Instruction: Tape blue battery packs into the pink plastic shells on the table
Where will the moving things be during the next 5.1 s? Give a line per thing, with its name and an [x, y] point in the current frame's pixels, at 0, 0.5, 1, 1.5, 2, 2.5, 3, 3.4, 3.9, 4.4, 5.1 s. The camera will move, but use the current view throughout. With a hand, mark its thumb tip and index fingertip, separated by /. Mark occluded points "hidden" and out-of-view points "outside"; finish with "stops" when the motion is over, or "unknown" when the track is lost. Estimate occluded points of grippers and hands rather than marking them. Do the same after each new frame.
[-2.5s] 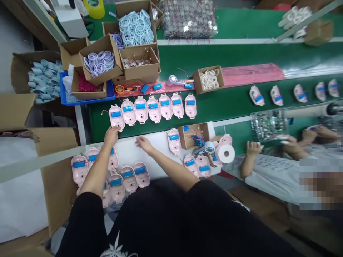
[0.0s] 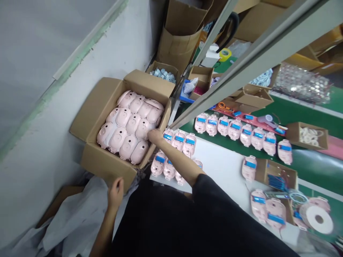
pink shell with blue battery: [249, 168] [249, 168] [249, 168] [249, 168] [247, 163] [258, 182] [237, 159] [201, 122] [205, 122] stops
empty pink shell: hidden [197, 166] [214, 166] [226, 166] [250, 164] stops
empty pink shell: hidden [140, 150] [205, 148] [217, 154] [220, 153] [232, 154] [236, 160] stops
empty pink shell: hidden hidden hidden hidden hidden hidden hidden hidden hidden [120, 138] [233, 163]
empty pink shell: hidden hidden hidden hidden hidden hidden hidden hidden [119, 138] [98, 166] [211, 152]
left hand: [129, 167]/[129, 167] [149, 146]/[145, 144] [207, 162]/[204, 161] [213, 162]/[214, 163] [230, 169]/[226, 158] [241, 170]/[239, 161] [240, 183]/[239, 177] [183, 200]/[180, 194] [131, 149]/[127, 141] [94, 172]/[92, 168] [213, 152]/[214, 156]
right hand: [150, 136]/[150, 137] [207, 184]/[200, 180] [246, 167]/[241, 168] [231, 178]/[231, 174] [259, 171]/[251, 174] [287, 202]/[269, 204] [265, 173]/[257, 180] [208, 125]/[208, 130] [152, 141]/[152, 141] [119, 139]/[121, 142] [240, 172]/[236, 170]

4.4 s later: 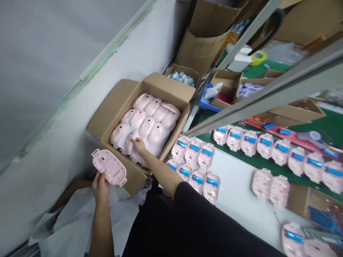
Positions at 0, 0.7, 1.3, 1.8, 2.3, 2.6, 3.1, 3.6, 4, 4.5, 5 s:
empty pink shell: [132, 141] [260, 184] [247, 173] stops
empty pink shell: [109, 167] [232, 167] [230, 163] stops
empty pink shell: hidden hidden hidden hidden [157, 133] [156, 132] [188, 154] [271, 222] [257, 211] [268, 221] [268, 217]
empty pink shell: hidden hidden hidden hidden [147, 127] [146, 126] [156, 160] [247, 206] [247, 202] [240, 200] [247, 204]
left hand: [105, 172]/[103, 168] [235, 168]/[237, 173] [235, 166]/[237, 161] [224, 187]/[224, 185] [146, 139]/[141, 135] [147, 133]/[138, 127] [158, 168]/[152, 163] [244, 221]/[254, 224] [238, 215]/[246, 219] [237, 208]/[242, 205] [252, 217]/[257, 214]
right hand: [131, 141]/[133, 145] [271, 198]/[265, 195] [257, 178]/[249, 174] [227, 192]/[224, 192] [176, 156]/[173, 152] [154, 133]/[159, 126] [196, 157]/[193, 159] [289, 238]/[279, 230] [276, 225]/[268, 218] [286, 233]/[280, 227] [285, 232]/[282, 224]

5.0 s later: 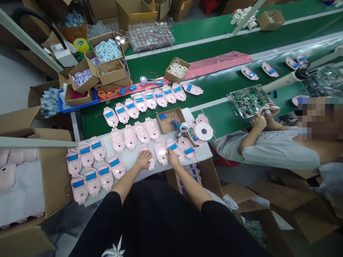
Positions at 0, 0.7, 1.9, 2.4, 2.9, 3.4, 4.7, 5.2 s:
pink shell with blue battery: [117, 166] [117, 166] [117, 166] [117, 166] [117, 166] [117, 166] [117, 176] [113, 118]
pink shell with blue battery: [106, 176] [106, 176] [106, 176] [106, 176] [106, 176] [106, 176] hidden [98, 123]
empty pink shell: [147, 156] [153, 163] [152, 158] stops
empty pink shell: hidden hidden [10, 177] [35, 181] [66, 186] [140, 159] stops
empty pink shell: hidden hidden hidden hidden [32, 219] hidden [128, 164] [128, 164]
left hand: [149, 164]/[152, 158] [115, 180]/[116, 179] unknown
right hand: [168, 154]/[167, 149] [146, 158]/[146, 157] [7, 187]/[25, 176] unknown

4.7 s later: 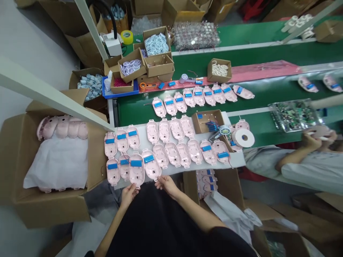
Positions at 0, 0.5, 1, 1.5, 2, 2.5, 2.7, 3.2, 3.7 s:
pink shell with blue battery: [151, 165] [147, 110] [155, 106] stops
pink shell with blue battery: hidden [133, 112] [142, 110] stops
empty pink shell: hidden hidden hidden [78, 130] [75, 125] [157, 172] [167, 160] [152, 158] [151, 160]
empty pink shell: hidden hidden hidden [63, 132] [68, 133] [118, 168] [140, 169] [141, 166] [140, 162]
right hand: [156, 174]/[157, 180] [149, 111]/[148, 113] [127, 161]/[128, 162] [81, 142]/[84, 131] [82, 136]/[80, 131] [163, 175]/[168, 167] [170, 157]/[170, 153] [149, 148]/[145, 146] [147, 150]/[146, 148]

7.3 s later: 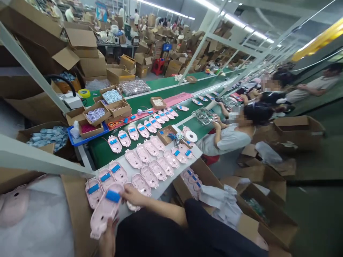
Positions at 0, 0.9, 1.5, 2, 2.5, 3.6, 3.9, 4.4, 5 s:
pink shell with blue battery: [106, 209] [114, 146] stops
empty pink shell: hidden hidden [20, 204] [70, 198] [117, 193] [124, 215] stops
empty pink shell: hidden hidden outside [24, 243] outside [108, 238] [108, 231] [107, 229] [109, 231]
left hand: [108, 210]/[111, 210] [111, 155]/[113, 157] [4, 225]/outside unknown
right hand: [117, 194]/[121, 196] [158, 184]/[160, 187] [72, 222]/[77, 224] unknown

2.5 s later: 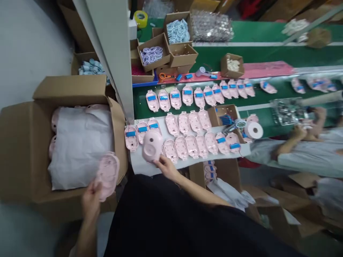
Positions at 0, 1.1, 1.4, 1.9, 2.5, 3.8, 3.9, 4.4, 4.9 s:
pink shell with blue battery: [154, 128] [154, 128] [154, 128] [154, 128] [153, 129] [152, 105] stops
pink shell with blue battery: [131, 138] [131, 138] [131, 138] [131, 138] [131, 137] [145, 140] [136, 145] [128, 140] hidden
empty pink shell: [153, 146] [149, 163] stops
empty pink shell: [107, 176] [135, 171] [134, 166] stops
white packing sheet: [81, 148] [81, 148] [81, 148] [81, 148] [81, 148] [81, 148] [81, 148] [81, 148] [74, 157]
left hand: [99, 182]/[97, 179] [136, 163]/[133, 161] [136, 156]/[135, 153] [135, 156]/[130, 148] [131, 143]/[124, 136] [140, 149]/[139, 148] [133, 153]/[133, 151] [126, 153]/[123, 147] [87, 161]/[89, 158]
right hand: [154, 159]/[156, 162] [158, 157]/[155, 160] [150, 154]/[146, 154] [157, 151]/[151, 149] [159, 130]/[160, 131] [166, 146]/[161, 146] [152, 141]/[149, 141] [134, 146]/[132, 145] [90, 127]/[89, 121]

